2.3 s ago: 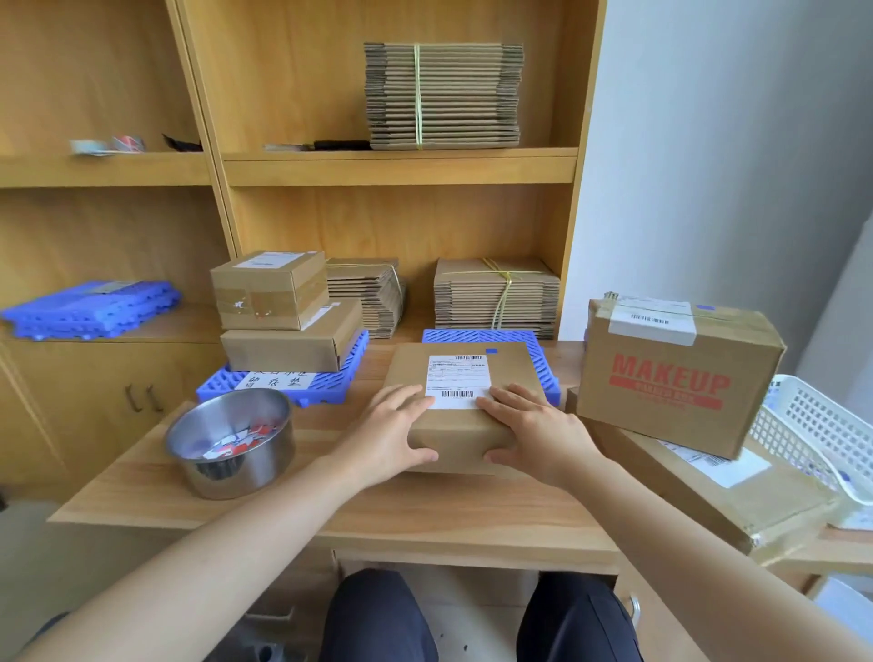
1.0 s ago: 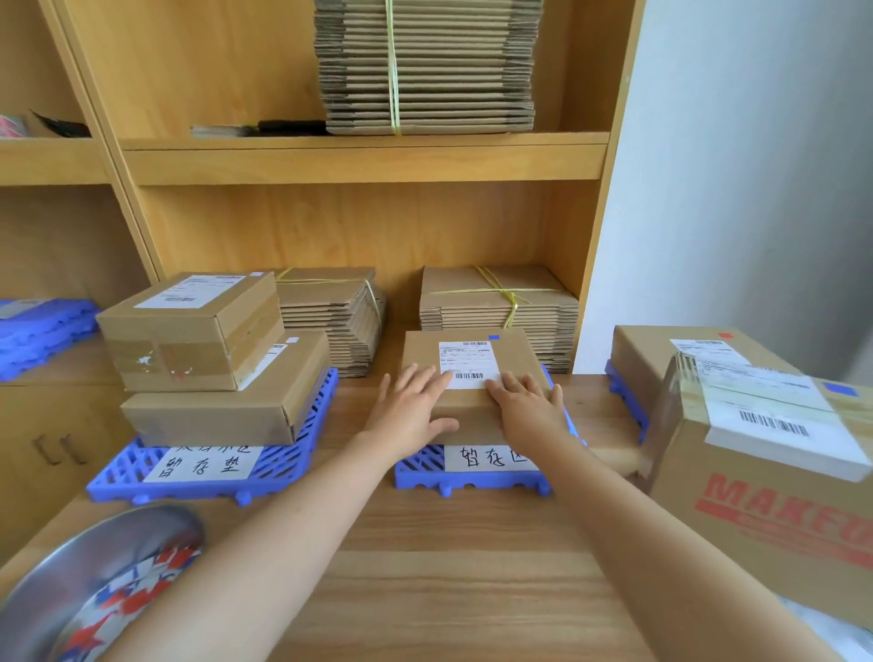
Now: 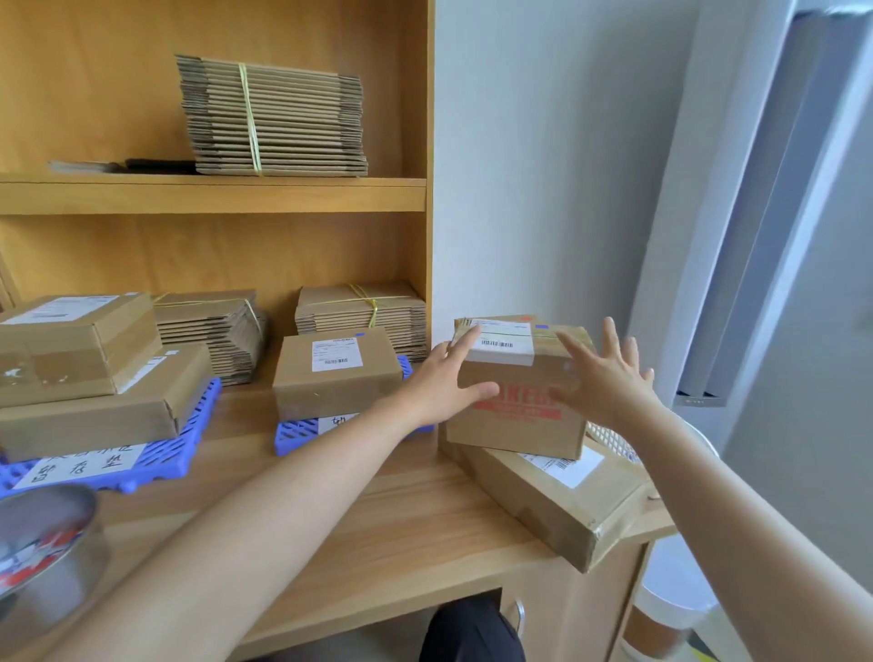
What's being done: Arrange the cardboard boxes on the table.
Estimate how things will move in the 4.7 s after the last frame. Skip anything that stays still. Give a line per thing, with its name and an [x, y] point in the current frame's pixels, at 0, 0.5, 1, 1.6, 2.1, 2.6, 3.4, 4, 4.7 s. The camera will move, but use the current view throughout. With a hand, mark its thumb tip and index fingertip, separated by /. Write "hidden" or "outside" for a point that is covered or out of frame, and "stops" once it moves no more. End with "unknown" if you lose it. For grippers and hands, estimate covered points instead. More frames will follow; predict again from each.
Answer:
MAKEUP cardboard box: [518, 386] [468, 346] [342, 317] [331, 305] [329, 301] stops
long cardboard box: [552, 487] [552, 487] [552, 487] [552, 487] [552, 487] [552, 487] [547, 462] [512, 416] [333, 361]
left hand: [497, 386]/[478, 324] [445, 341]/[431, 302] [313, 314]/[300, 283] [303, 308]/[291, 273] [304, 306]/[286, 261] [388, 385]/[386, 343] [492, 478]/[510, 415] [457, 442]/[465, 388] [308, 396]/[291, 355]
right hand: [544, 390]/[558, 330] [519, 347]/[517, 301] [385, 309]/[375, 274] [362, 298]/[358, 268] [363, 301]/[365, 258] [423, 382]/[437, 334] [544, 518]/[564, 464] [519, 487]/[534, 440] [384, 391]/[375, 354]

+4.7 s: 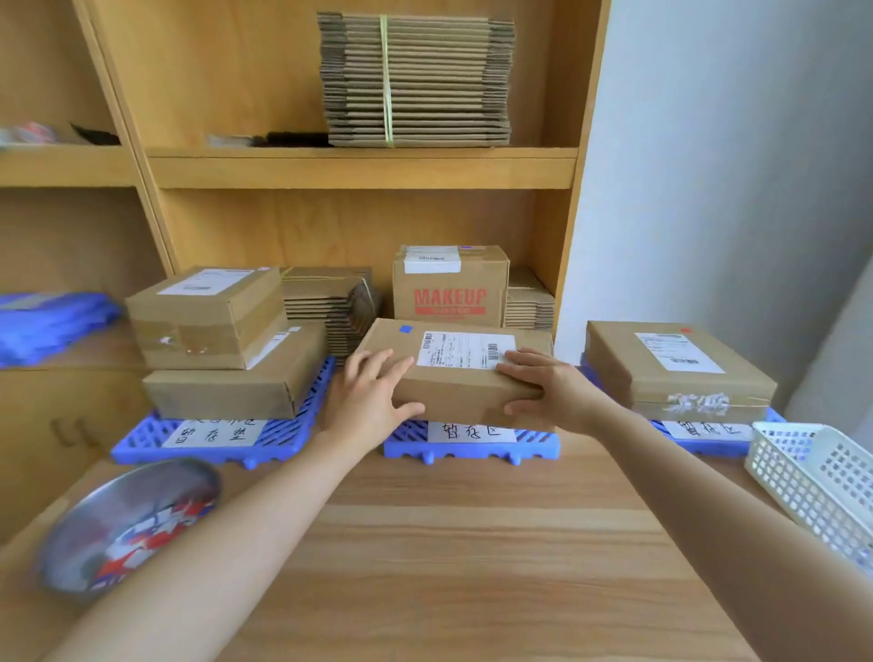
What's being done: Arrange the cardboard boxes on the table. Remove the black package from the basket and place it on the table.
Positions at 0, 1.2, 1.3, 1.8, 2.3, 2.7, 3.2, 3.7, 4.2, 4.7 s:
black plastic package: hidden hidden hidden hidden hidden hidden hidden outside [380, 566] [459, 562]
left hand: [424, 405]/[409, 355] [268, 448]/[273, 461] [190, 499]/[198, 509] outside outside unknown
right hand: [510, 412]/[502, 364] [378, 414]/[373, 420] [308, 448]/[302, 453] outside outside outside outside outside [424, 473]/[422, 470] [497, 491]/[501, 480]

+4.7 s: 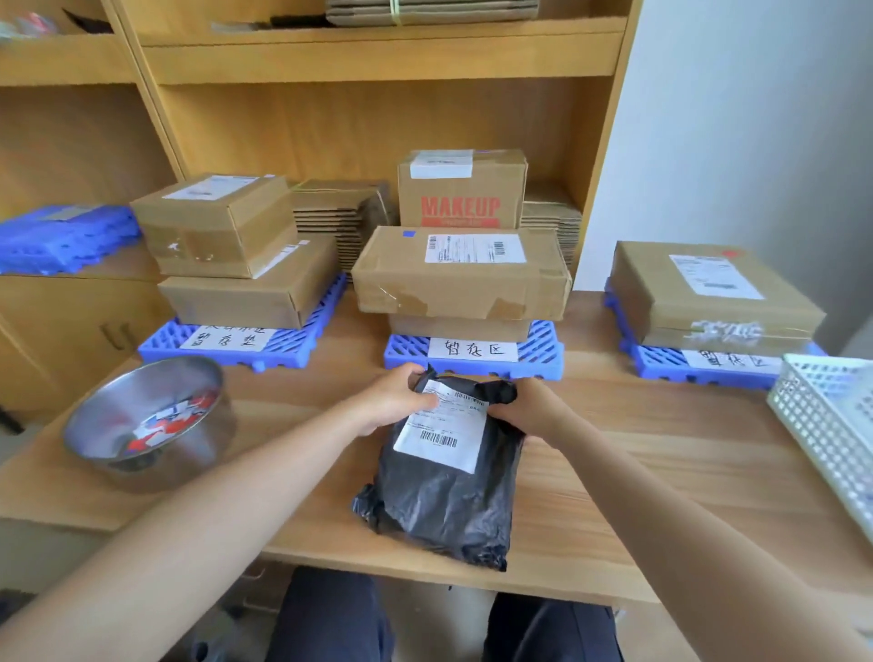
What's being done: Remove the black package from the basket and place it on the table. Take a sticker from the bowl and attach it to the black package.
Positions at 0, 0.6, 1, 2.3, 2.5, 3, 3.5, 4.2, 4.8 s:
black plastic package: [446, 467] [460, 472] [464, 469] [463, 463] [459, 465] stops
left hand: [436, 404]/[429, 385] [417, 394]/[407, 369] [391, 374]/[388, 355] [403, 385]/[406, 375] [403, 384]/[407, 376] [318, 360]/[319, 343] [108, 391]/[117, 379] [87, 408]/[101, 389] [84, 403]/[100, 388]
right hand: [491, 406]/[497, 396] [492, 393]/[501, 375] [493, 377]/[499, 359] [512, 391]/[514, 372] [510, 394]/[511, 377] [418, 359]/[419, 337] [233, 364]/[230, 357] [157, 418]/[150, 430] [161, 421]/[162, 436]

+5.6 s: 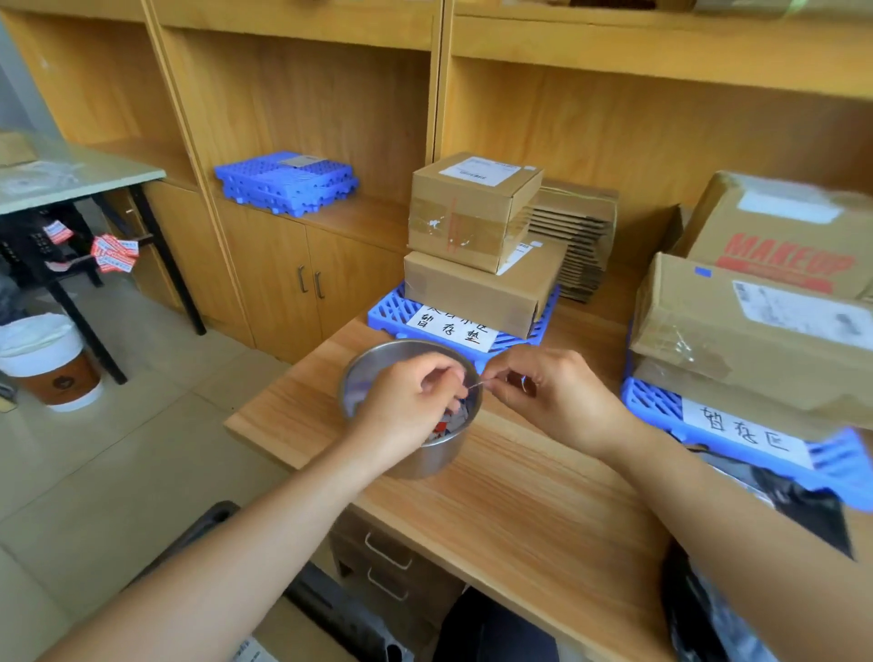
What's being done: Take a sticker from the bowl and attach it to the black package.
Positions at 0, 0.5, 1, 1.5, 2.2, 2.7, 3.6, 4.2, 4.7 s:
small white sticker: [473, 386] [672, 469] [787, 524] [799, 557] [787, 551] [773, 550] [760, 543] [752, 532] [772, 536]
left hand: [447, 371]/[458, 378] [647, 465]/[653, 449] [754, 514]/[764, 508] [775, 553]/[787, 557] [768, 552]/[776, 553] [764, 550]/[764, 551] [756, 541]/[763, 555] [730, 536]/[744, 551] [743, 532]/[762, 545]
right hand: [484, 385]/[482, 382] [704, 460]/[681, 448] [802, 522]/[795, 548] [800, 550]/[823, 583] [794, 547]/[817, 579] [792, 549]/[794, 575] [771, 547]/[772, 564] [770, 545]/[766, 558] [784, 538]/[788, 554]

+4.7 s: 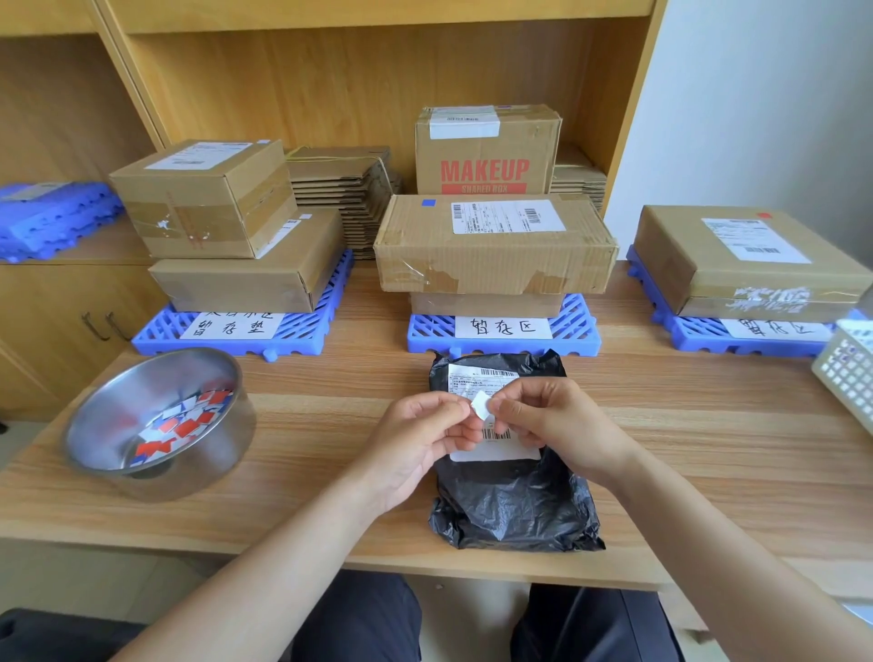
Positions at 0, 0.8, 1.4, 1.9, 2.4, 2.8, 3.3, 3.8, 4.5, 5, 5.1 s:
small white sticker: [482, 405] [480, 405] [550, 385] [855, 374] outside outside [691, 340] [505, 327] [534, 340] [545, 357] [542, 359]
white sticker backing paper: hidden hidden hidden [812, 370] outside hidden hidden hidden hidden hidden hidden
left hand: [466, 411]/[479, 416] [468, 410]/[481, 414] [534, 385]/[542, 393] [780, 367]/[778, 382] outside outside [683, 329]/[687, 356] [493, 325]/[496, 334] [501, 335]/[504, 343] [530, 353]/[525, 356] [531, 347]/[526, 354]
right hand: [488, 403]/[489, 415] [488, 401]/[493, 396] [554, 392]/[559, 399] [872, 380]/[861, 389] outside outside [715, 355]/[715, 351] [521, 342]/[518, 339] [542, 339]/[545, 357] [549, 355]/[555, 362] [545, 354]/[554, 364]

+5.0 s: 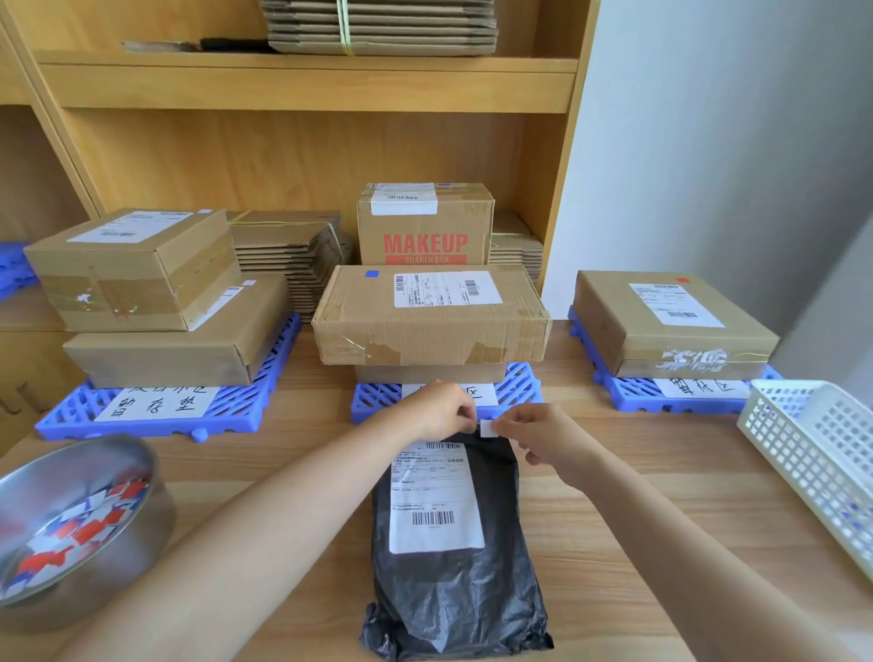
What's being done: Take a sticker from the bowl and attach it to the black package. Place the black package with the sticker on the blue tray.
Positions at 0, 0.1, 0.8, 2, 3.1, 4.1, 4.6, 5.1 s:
black plastic package: [453, 543] [453, 543] [460, 539] [463, 559] [460, 567] [460, 559] [459, 622] [272, 532]
small white sticker: [488, 429] [486, 430] [484, 436] [488, 449] [482, 458] [481, 453] [489, 490] [345, 390]
left hand: [475, 423]/[471, 425] [476, 417]/[472, 423] [480, 402]/[481, 415] [463, 436]/[466, 434] [482, 451]/[484, 431] [421, 457]/[423, 436] outside/[433, 542] [317, 620]/[297, 475]
right hand: [492, 426]/[499, 433] [488, 426]/[498, 436] [479, 432]/[496, 444] [496, 440]/[495, 445] [486, 448]/[486, 443] [483, 457]/[503, 422] outside/[483, 543] [341, 594]/[335, 487]

